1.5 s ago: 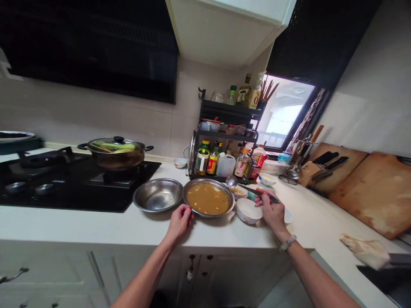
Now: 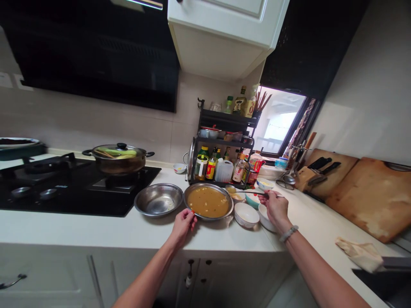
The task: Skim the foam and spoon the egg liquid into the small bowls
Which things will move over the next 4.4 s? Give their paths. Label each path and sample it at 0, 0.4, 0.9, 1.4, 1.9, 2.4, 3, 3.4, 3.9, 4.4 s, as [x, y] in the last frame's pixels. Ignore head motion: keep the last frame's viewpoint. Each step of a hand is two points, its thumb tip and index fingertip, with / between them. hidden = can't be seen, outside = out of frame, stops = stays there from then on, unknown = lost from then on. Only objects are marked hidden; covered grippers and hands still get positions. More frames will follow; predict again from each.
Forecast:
metal spoon with long handle: [247, 192] [250, 193] [234, 201] [234, 202] [245, 194] [252, 193] [236, 202] [233, 203] [239, 200] [251, 193]
right hand: [266, 189]/[265, 191] [258, 194]/[256, 193] [244, 200]/[241, 200] [252, 197]/[251, 200] [265, 191]/[264, 193] [260, 194]/[257, 194] [250, 203]/[246, 203] [249, 199]/[248, 202] [258, 196]/[257, 197] [263, 191]/[261, 192]

